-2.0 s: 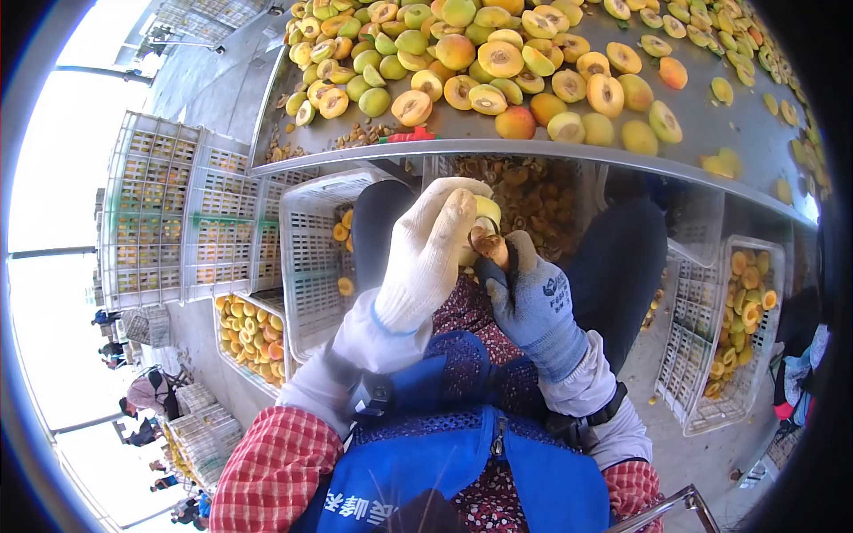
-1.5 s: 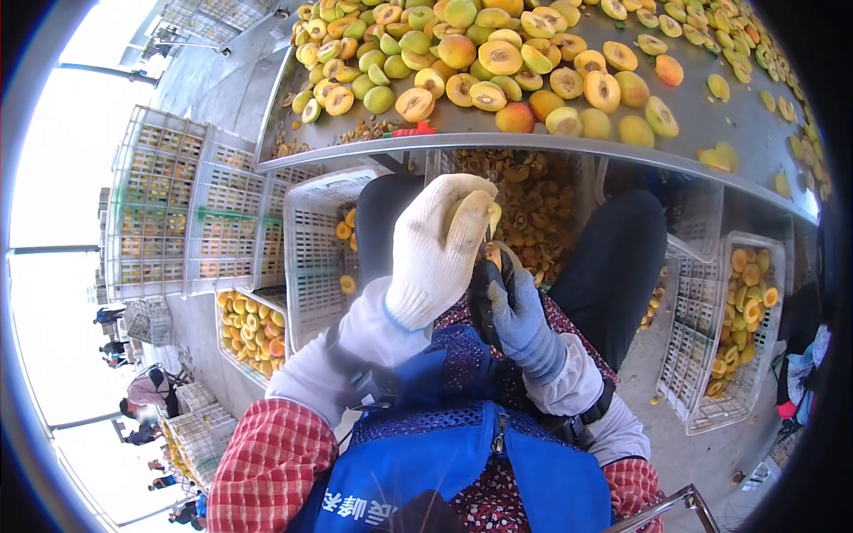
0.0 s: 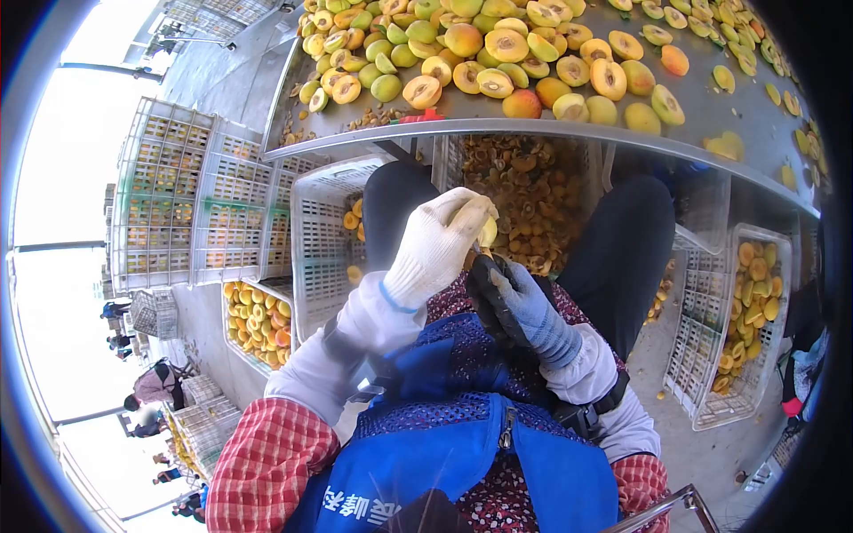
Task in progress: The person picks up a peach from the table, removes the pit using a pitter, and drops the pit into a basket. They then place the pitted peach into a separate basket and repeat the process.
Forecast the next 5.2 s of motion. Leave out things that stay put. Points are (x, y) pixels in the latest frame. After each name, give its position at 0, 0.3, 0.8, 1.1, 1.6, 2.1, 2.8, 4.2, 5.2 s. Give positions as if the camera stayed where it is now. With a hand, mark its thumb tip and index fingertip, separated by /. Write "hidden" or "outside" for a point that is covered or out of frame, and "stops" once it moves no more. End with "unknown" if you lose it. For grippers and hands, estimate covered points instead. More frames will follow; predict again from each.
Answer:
wooden-handled pitter: (485, 256) (484, 276) (498, 254) (523, 229) (523, 200) (509, 184) (485, 217) (481, 259) (502, 233)
yellow-green peach half: (482, 229) (486, 229) (481, 221) (354, 217) hidden hidden (363, 230) stops
orange peach half: (422, 92) (422, 92) (422, 92) (422, 92) (434, 95) (467, 189) (450, 207) (461, 225) (465, 274)
left hand: (478, 205)/(492, 217) (482, 210)/(493, 208) (448, 200)/(474, 209) (336, 194)/(338, 190) (442, 90)/(423, 82) (457, 159)/(469, 161) (466, 204)/(452, 181) (476, 216)/(478, 216) (474, 234)/(480, 224)
right hand: (483, 267)/(472, 277) (495, 253)/(473, 297) (515, 246)/(480, 280) (541, 227)/(512, 245) (537, 203)/(505, 223) (512, 185)/(496, 194) (494, 223)/(483, 226) (476, 282)/(473, 252) (494, 266)/(490, 224)

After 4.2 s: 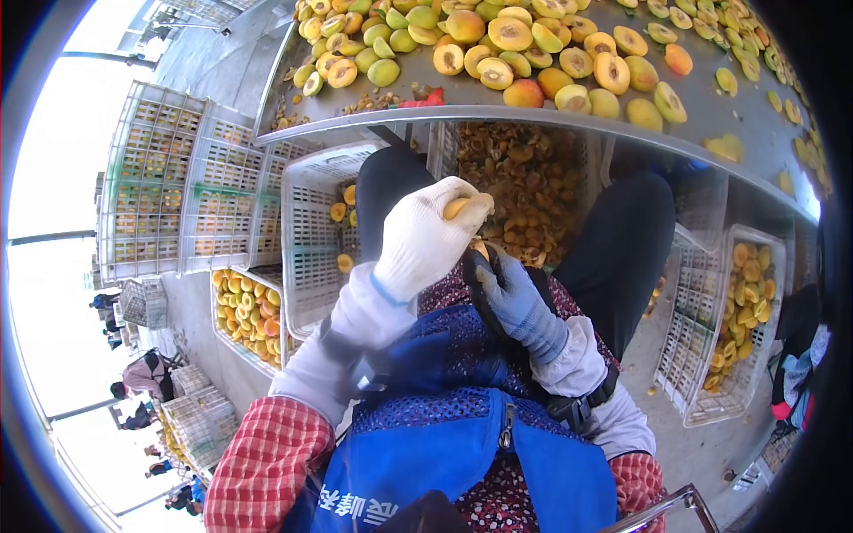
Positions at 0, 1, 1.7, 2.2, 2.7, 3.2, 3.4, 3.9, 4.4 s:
wooden-handled pitter: (480, 249) (505, 222) (503, 225) (477, 250) (488, 249) (470, 249) (449, 250) (492, 228) (508, 206)
orange peach half: (461, 213) (464, 264) (452, 221) (461, 218) (491, 208) (465, 219) (448, 220) (348, 217) hidden
left hand: (477, 204)/(479, 204) (475, 222)/(481, 212) (426, 187)/(453, 181) (456, 199)/(468, 200) (492, 187)/(512, 191) (467, 190)/(484, 202) (444, 193)/(465, 202) (338, 194)/(356, 190) (395, 67)/(365, 68)
right hand: (474, 273)/(472, 241) (496, 256)/(493, 212) (486, 251)/(503, 229) (468, 274)/(479, 256) (506, 241)/(476, 266) (494, 236)/(473, 272) (477, 238)/(439, 273) (511, 220)/(492, 247) (514, 192)/(498, 220)

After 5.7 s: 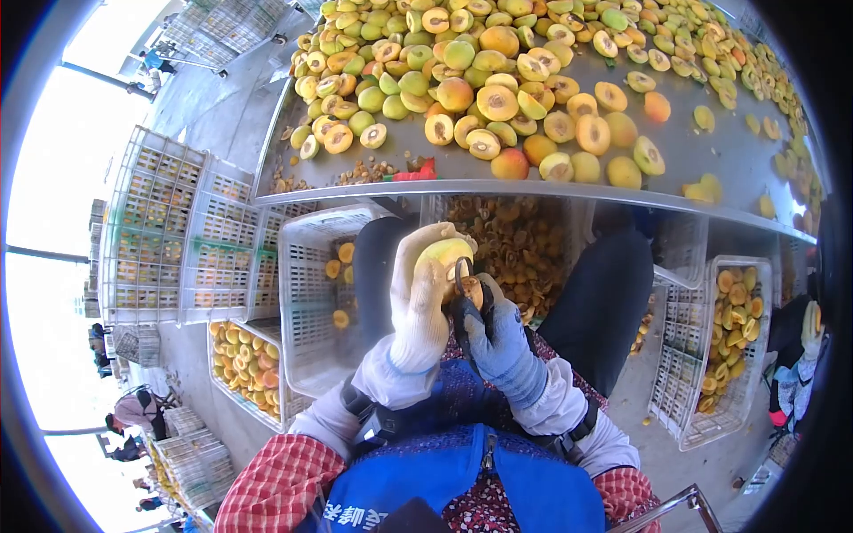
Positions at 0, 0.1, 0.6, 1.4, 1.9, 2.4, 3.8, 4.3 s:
wooden-handled pitter: (469, 286) (468, 296) (521, 259) (468, 301) (466, 315) (464, 321) (467, 342) (501, 302)
green-skinned peach half: (445, 260) (445, 270) (464, 269) (450, 285) (457, 288) (465, 287) (475, 303) (321, 264)
left hand: (428, 266)/(445, 233) (436, 270)/(449, 233) (441, 243)/(468, 233) (424, 261)/(456, 261) (442, 269)/(461, 272) (469, 273)/(473, 281) (465, 285)/(485, 296) (317, 254)/(307, 252)
right hand: (460, 320)/(463, 285) (460, 323)/(460, 289) (497, 280)/(494, 257) (466, 324)/(482, 304) (462, 338)/(472, 317) (465, 339)/(450, 328) (484, 325)/(471, 367) (521, 294)/(488, 322)

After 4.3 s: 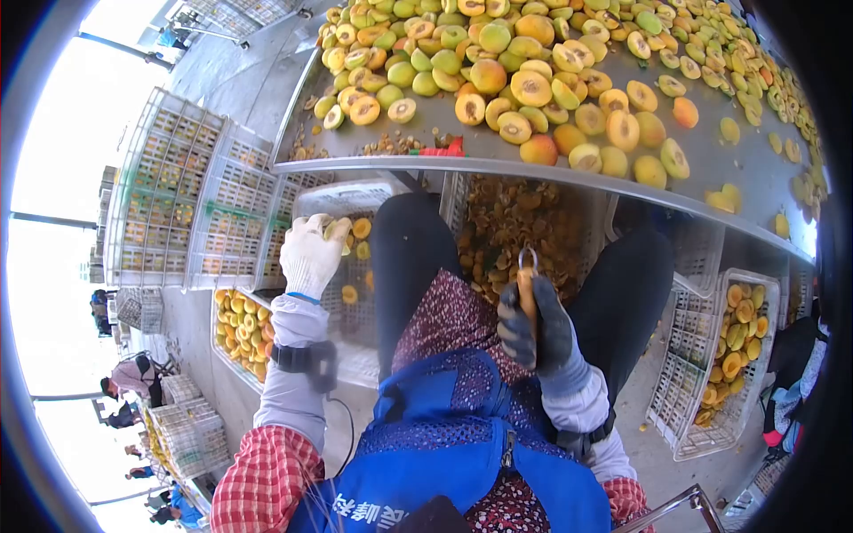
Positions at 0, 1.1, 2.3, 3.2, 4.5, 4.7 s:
wooden-handled pitter: (526, 285) (522, 237) (499, 305) (502, 306) (511, 296) (505, 293)
yellow-orange peach half: (469, 109) (486, 237) (494, 275) (498, 271) (512, 274) (513, 271)
left hand: (337, 223)/(326, 220) (465, 207)/(486, 200) (499, 255)/(510, 256) (522, 259)/(526, 264) (527, 247)/(522, 255) (516, 241)/(520, 250)
right hand: (547, 279)/(512, 304) (514, 248)/(503, 245) (488, 328)/(488, 295) (488, 331)/(488, 297) (508, 313)/(491, 304) (509, 312)/(485, 310)

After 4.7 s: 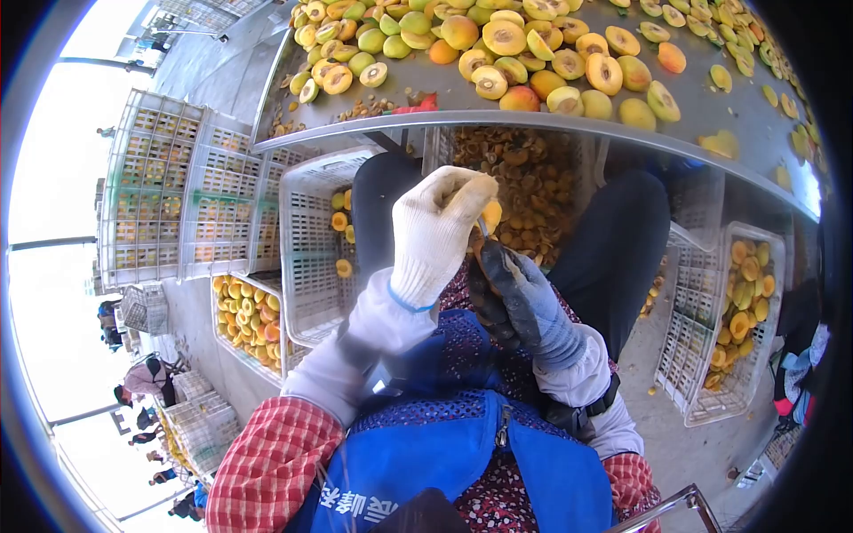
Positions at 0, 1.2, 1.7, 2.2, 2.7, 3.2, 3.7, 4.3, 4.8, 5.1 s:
wooden-handled pitter: (481, 240) (511, 225) (478, 232) (508, 168) (461, 214) (465, 239) (483, 220) (463, 244) (471, 244) (473, 248)
yellow-orange peach half: (485, 213) (429, 222) hidden hidden hidden hidden hidden hidden hidden hidden
small yellow peach half: (373, 75) (373, 75) (373, 75) (432, 91) (439, 183) (458, 206) (430, 207) (448, 217) (459, 213) (459, 215)
left hand: (481, 178)/(491, 190) (403, 176)/(442, 201) (350, 133)/(345, 123) (441, 103)/(440, 80) (426, 143)/(462, 162) (453, 181)/(465, 187) (451, 196)/(451, 185) (442, 184)/(465, 200) (449, 188)/(471, 197) (452, 189)/(470, 196)
right hand: (485, 258)/(462, 260) (530, 217)/(508, 246) (478, 235)/(467, 252) (524, 165)/(484, 192) (459, 235)/(466, 203) (484, 225)/(459, 272) (477, 248)/(470, 229) (457, 272)/(469, 234) (464, 278)/(479, 236) (465, 276)/(458, 244)

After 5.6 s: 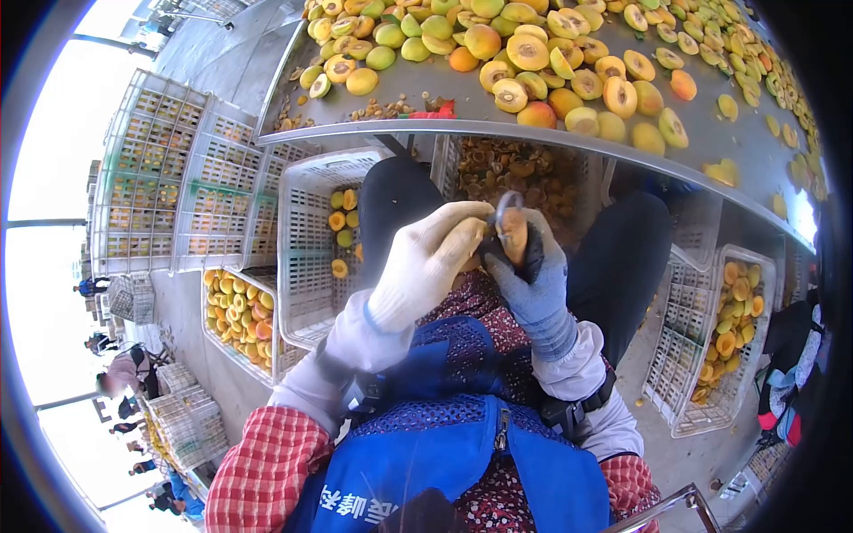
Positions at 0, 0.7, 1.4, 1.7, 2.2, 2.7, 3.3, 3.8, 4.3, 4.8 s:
wooden-handled pitter: (512, 229) (481, 263) (483, 274) (482, 261) (498, 227) (510, 175) (550, 192) (509, 210) (487, 253) (490, 271)
small yellow peach half: (469, 251) (471, 238) (482, 237) (468, 237) hidden hidden hidden hidden hidden hidden
golden peach half: (361, 81) (361, 81) (361, 81) (361, 81) (361, 81) (435, 102) (480, 197) (465, 213) (471, 223) (475, 233)
left hand: (473, 228)/(484, 222) (462, 212)/(482, 219) (498, 223)/(501, 225) (459, 201)/(488, 222) (346, 119)/(341, 118) (418, 80)/(439, 87) (482, 164)/(488, 170) (445, 180)/(470, 183) (479, 204)/(489, 212) (497, 230)/(497, 231)
right hand: (490, 252)/(500, 209) (475, 294)/(482, 255) (503, 256)/(474, 283) (507, 248)/(486, 284) (517, 219)/(487, 243) (513, 183)/(492, 187) (518, 215)/(533, 187) (498, 231)/(503, 219) (481, 284)/(484, 250) (479, 295)/(485, 256)

